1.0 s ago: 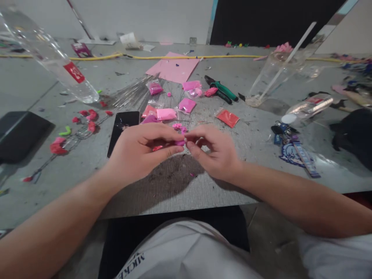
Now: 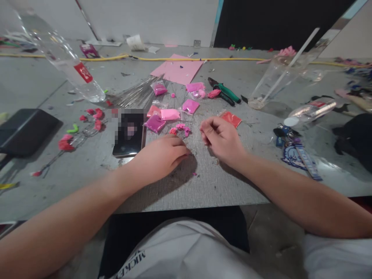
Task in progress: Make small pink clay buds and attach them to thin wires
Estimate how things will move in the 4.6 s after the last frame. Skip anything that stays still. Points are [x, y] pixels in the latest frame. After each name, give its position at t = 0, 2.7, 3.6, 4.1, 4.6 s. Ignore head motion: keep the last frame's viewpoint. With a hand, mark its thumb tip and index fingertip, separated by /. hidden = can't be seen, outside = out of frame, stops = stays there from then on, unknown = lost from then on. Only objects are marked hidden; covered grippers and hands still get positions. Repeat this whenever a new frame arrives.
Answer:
left hand: [185, 155]/[189, 157] [123, 140]/[123, 111] [139, 113]/[128, 109] [127, 115]/[122, 110] [125, 150]/[132, 108]
right hand: [201, 120]/[202, 133] [191, 132]/[198, 140] [189, 134]/[198, 143] [190, 137]/[192, 136] [189, 141]/[191, 139]

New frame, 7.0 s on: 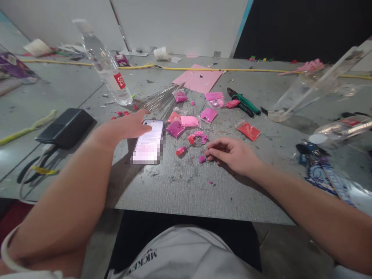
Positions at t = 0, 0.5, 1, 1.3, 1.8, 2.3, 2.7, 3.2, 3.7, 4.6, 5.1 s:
left hand: [147, 130]/[148, 113] [149, 132]/[150, 120] [151, 137]/[152, 119] [151, 132]/[150, 121] [153, 127]/[151, 120] unknown
right hand: [208, 151]/[208, 151] [207, 152]/[207, 152] [206, 151]/[209, 154] [207, 150]/[208, 154] [205, 154]/[204, 152] [205, 151]/[208, 156] [205, 152]/[209, 157] stops

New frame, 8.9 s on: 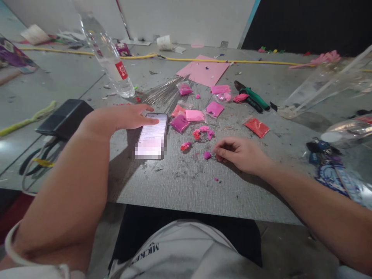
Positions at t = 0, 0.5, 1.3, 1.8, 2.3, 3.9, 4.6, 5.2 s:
left hand: [158, 121]/[151, 110] [158, 126]/[152, 110] [159, 123]/[155, 112] [159, 127]/[153, 113] [159, 128]/[154, 110] [158, 130]/[156, 112] [156, 138]/[156, 109] [157, 128]/[153, 112]
right hand: [210, 151]/[214, 156] [210, 152]/[212, 151] [209, 151]/[209, 148] [210, 150]/[210, 148] [210, 150]/[210, 150] stops

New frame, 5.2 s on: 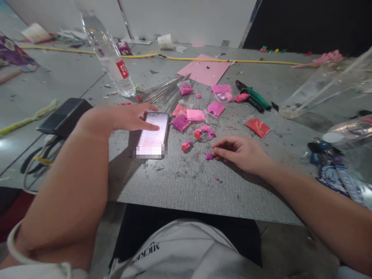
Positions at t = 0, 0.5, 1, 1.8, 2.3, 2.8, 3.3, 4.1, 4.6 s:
tiny pink clay bud: hidden hidden hidden hidden [224, 152] [219, 157] [218, 155] [221, 162] [243, 146]
left hand: [157, 128]/[154, 111] [154, 124]/[151, 112] [159, 113]/[152, 107] [225, 176]/[220, 176] [229, 158]/[219, 166] [225, 164]/[220, 169] [223, 161]/[219, 167] [219, 166]/[215, 171] [187, 135]/[183, 137]
right hand: [212, 151]/[212, 152] [212, 150]/[212, 152] [211, 149]/[214, 153] [222, 135]/[222, 139] [232, 152]/[224, 142] [223, 162]/[218, 159] [225, 161]/[216, 158] [220, 166]/[224, 159] [240, 149]/[236, 150]

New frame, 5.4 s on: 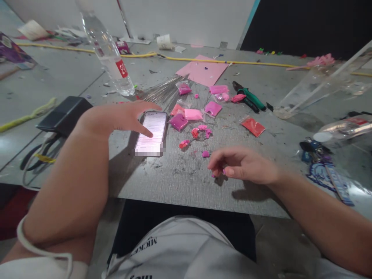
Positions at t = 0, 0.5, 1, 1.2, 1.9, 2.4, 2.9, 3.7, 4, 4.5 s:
left hand: [151, 129]/[159, 109] [151, 123]/[155, 111] [157, 121]/[156, 110] [157, 121]/[156, 111] [154, 126]/[157, 111] [153, 122]/[156, 111] [152, 125]/[156, 111] [152, 127]/[156, 110] [154, 131]/[158, 111] [151, 123]/[156, 110]
right hand: [220, 176]/[211, 171] [219, 175]/[217, 175] [215, 204]/[209, 184] [214, 201]/[207, 182] [216, 198]/[215, 187] [214, 197]/[219, 187] [215, 197]/[216, 186] stops

